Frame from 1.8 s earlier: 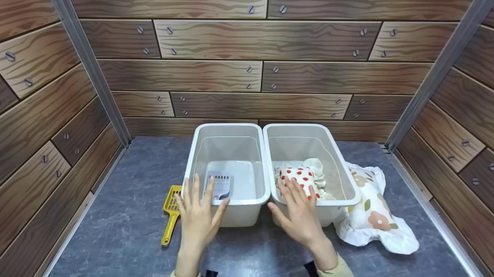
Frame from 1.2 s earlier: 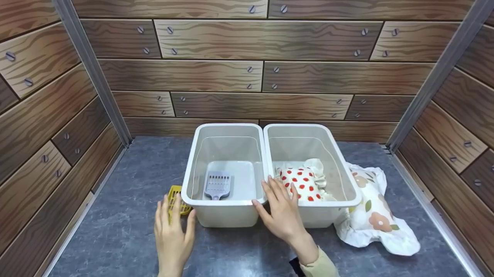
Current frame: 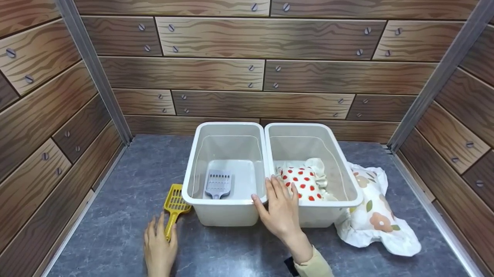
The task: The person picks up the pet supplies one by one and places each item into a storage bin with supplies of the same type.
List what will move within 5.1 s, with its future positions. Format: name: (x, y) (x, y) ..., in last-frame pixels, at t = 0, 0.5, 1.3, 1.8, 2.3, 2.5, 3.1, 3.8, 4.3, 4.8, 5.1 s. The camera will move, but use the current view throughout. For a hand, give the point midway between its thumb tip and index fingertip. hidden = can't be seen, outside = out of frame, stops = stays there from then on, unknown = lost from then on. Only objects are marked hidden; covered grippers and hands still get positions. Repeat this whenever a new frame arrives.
yellow litter scoop: (175, 209) (175, 209) (176, 208) (176, 208) (176, 208) (176, 209) (173, 210) (170, 209) (172, 202) (170, 198) (165, 197)
left hand: (178, 220) (177, 221) (177, 225) (181, 231) (183, 234) (184, 234) (181, 232) (178, 233) (177, 224) (176, 220) (173, 219)

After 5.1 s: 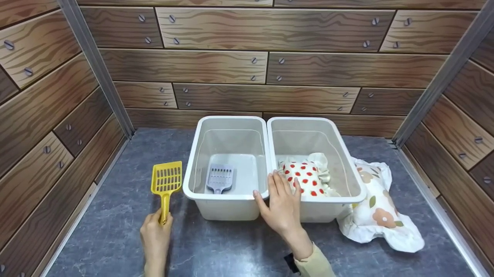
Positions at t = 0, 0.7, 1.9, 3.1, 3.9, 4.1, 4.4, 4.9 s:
yellow litter scoop: (166, 191) (155, 178) (190, 161) (215, 154) (220, 158) (220, 159) (219, 162) (220, 163)
left hand: (175, 213) (167, 203) (200, 186) (224, 176) (227, 179) (227, 180) stops

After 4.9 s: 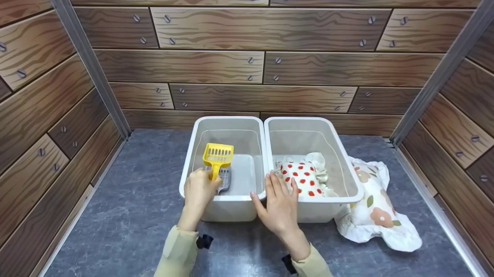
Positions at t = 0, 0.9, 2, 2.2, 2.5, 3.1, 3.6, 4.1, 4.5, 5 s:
yellow litter scoop: (217, 164) (215, 170) (216, 178) (216, 179) (217, 181) (216, 181) (217, 183) (216, 178) (218, 175) (219, 173)

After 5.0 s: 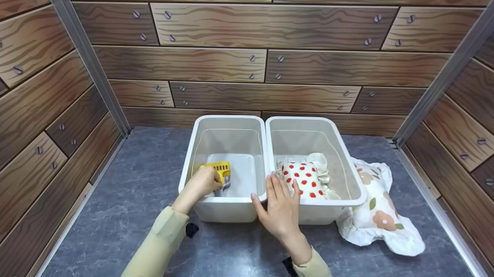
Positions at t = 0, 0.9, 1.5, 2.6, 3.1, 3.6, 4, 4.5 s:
left hand: (228, 189) (226, 192) (230, 195) (232, 192) (238, 185) (235, 181) (229, 174) (219, 172)

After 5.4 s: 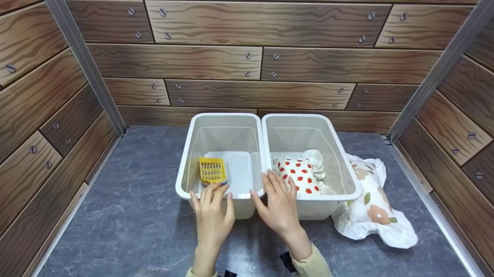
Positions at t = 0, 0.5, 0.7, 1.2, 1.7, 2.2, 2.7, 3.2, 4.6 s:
left hand: (238, 193) (261, 195) (269, 195) (282, 195) (288, 193) stops
right hand: (265, 186) (274, 188) (284, 188) (322, 193) (370, 209) (383, 217) (380, 213) (376, 206) (373, 201)

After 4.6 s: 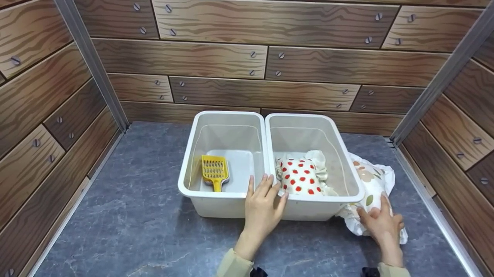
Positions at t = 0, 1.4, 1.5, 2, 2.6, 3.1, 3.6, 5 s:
white floral ruffled pillow: (374, 194) (382, 181) (384, 180) (393, 177) (402, 171) (403, 161) (388, 152) (317, 148)
right hand: (375, 203) (395, 198) (397, 198) (408, 197) (418, 195) (424, 186) (411, 177) (337, 165)

